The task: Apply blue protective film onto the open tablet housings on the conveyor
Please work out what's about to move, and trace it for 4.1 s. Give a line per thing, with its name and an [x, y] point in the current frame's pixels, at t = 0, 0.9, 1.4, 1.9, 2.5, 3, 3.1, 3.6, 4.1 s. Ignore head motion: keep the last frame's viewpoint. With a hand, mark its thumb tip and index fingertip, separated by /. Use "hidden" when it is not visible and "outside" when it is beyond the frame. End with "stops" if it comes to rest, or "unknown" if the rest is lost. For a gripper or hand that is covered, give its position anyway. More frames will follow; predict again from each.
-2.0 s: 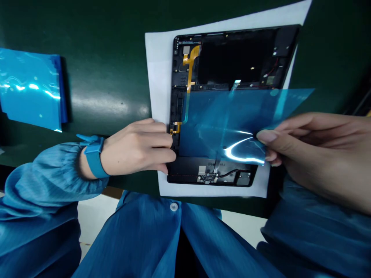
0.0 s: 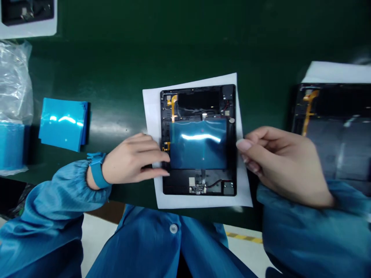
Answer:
open black tablet housing with white sheet: [199, 141] [199, 141] [199, 141] [199, 141] [199, 141] [197, 151] [197, 150] [198, 145] outside
blue protective film: [199, 144] [199, 144] [199, 144] [199, 144] [199, 144] [199, 154] [200, 153] [204, 151] outside
left hand: [169, 174]/[169, 159] [163, 116]/[168, 96] [164, 116]/[170, 97] [165, 117]/[170, 97] [167, 108]/[169, 92] [185, 88]/[181, 82] [184, 89]/[178, 88] [176, 59]/[168, 69] [156, 86]/[153, 72]
right hand: [229, 145]/[243, 149] [175, 157]/[171, 132] [178, 162]/[182, 133] [182, 180]/[185, 150] [196, 161]/[210, 126] [234, 169]/[232, 148] [238, 157]/[240, 139] [234, 144]/[230, 147] outside/[250, 2]

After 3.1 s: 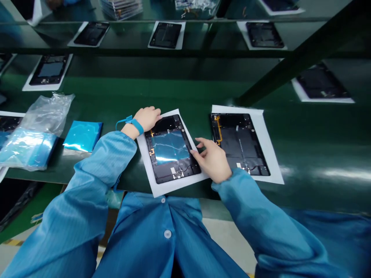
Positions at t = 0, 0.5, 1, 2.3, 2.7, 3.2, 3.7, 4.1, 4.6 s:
open black tablet housing with white sheet: [171, 148] [164, 136] [170, 71] [152, 77] stops
open black tablet housing with white sheet: [239, 144] [239, 144] hidden [223, 138] [177, 136] [166, 142] [171, 141] stops
blue protective film: [170, 147] [165, 135] [170, 71] [152, 78] stops
blue protective film: hidden hidden hidden hidden hidden hidden [86, 135] [87, 136] [127, 153]
left hand: [160, 116]/[158, 117] [152, 103]/[150, 107] [145, 114]/[143, 109] [200, 135]/[198, 126] [156, 123]/[158, 128] [148, 135]/[143, 143] [104, 137]/[94, 135] [91, 129]/[84, 136] [134, 157]/[128, 163]
right hand: [194, 150]/[194, 141] [187, 140]/[189, 145] [183, 77]/[186, 84] unknown

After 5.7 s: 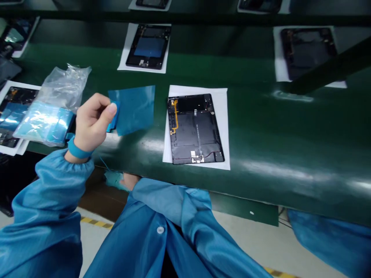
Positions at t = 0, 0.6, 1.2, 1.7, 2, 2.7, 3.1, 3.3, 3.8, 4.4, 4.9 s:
blue protective film: [133, 109] [159, 136] [172, 148] [198, 120] [201, 124] [202, 130] stops
left hand: [116, 109]/[107, 113] [149, 147]/[145, 155] [165, 145]/[166, 142] [177, 115]/[180, 101] [173, 136]/[174, 139] [174, 139]/[173, 144] stops
right hand: [107, 181]/[111, 178] [153, 157]/[154, 147] [186, 151]/[179, 146] [211, 119]/[216, 120] [211, 124]/[220, 124] [214, 130]/[219, 131] stops

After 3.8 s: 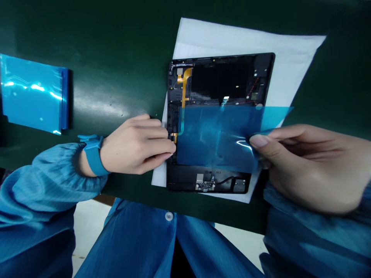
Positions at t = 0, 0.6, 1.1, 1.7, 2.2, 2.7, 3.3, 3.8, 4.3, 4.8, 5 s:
blue protective film: [224, 137] [223, 138] [222, 138] [219, 136] [219, 136] [219, 135] [214, 136] stops
left hand: [171, 152]/[169, 154] [171, 152]/[169, 154] [171, 151]/[169, 153] [170, 151]/[168, 153] [169, 152]/[168, 153] [170, 152]/[168, 154] [187, 144]/[191, 134] [180, 101]/[192, 80] [174, 94]/[178, 65] [176, 94]/[179, 64] [177, 92]/[179, 62]
right hand: [245, 139]/[255, 136] [243, 138]/[252, 136] [244, 138]/[252, 137] [241, 138]/[247, 134] [242, 137]/[246, 136] [242, 136]/[247, 136] [274, 121]/[279, 134] [199, 160]/[194, 137] [178, 166]/[176, 136] [182, 185]/[184, 151] [204, 147]/[216, 115]

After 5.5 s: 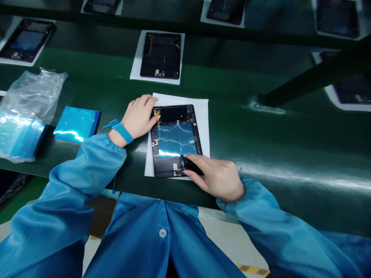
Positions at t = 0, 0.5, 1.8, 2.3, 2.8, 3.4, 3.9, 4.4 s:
open black tablet housing with white sheet: [176, 141] [176, 144] [201, 62] stops
open black tablet housing with white sheet: [161, 56] [161, 56] [140, 40] [155, 134] [184, 141] stops
blue protective film: [176, 140] [176, 141] [201, 63] stops
blue protective film: hidden hidden hidden hidden [80, 123] [111, 147] [100, 133] [85, 123]
left hand: [159, 116]/[161, 100] [165, 105]/[168, 106] [122, 40]/[115, 47] [123, 141]/[117, 140] [93, 126]/[86, 125] [121, 164]/[116, 166] [80, 129]/[73, 132] [61, 131]/[56, 133]
right hand: [187, 168]/[186, 156] [200, 144]/[210, 127] [182, 82]/[181, 87] [177, 131]/[171, 134] [205, 144]/[207, 139] [108, 172]/[107, 159] [146, 177]/[147, 178] [87, 196]/[94, 192]

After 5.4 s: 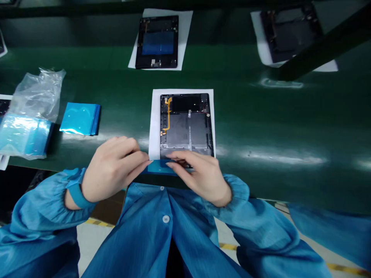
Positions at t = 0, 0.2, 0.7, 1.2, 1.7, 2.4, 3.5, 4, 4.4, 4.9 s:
blue protective film: [158, 165] [177, 149] [185, 127] [187, 130] [188, 130] [188, 131] [186, 130] [185, 130] [184, 129] [183, 127]
left hand: [149, 161]/[144, 163] [158, 139]/[161, 125] [156, 151]/[155, 150] [158, 148]/[157, 148] [157, 149]/[157, 147] [157, 149]/[156, 147] [157, 148]/[156, 147] [157, 148]/[156, 147] [157, 149]/[156, 146] [166, 133]/[169, 133]
right hand: [170, 163]/[163, 158] [189, 146]/[191, 149] [192, 123]/[203, 130] [191, 125]/[203, 130] [194, 127]/[203, 130] [192, 127]/[203, 130] [194, 128]/[201, 130] [193, 127]/[201, 131] [192, 126]/[199, 128] [195, 123]/[201, 120]

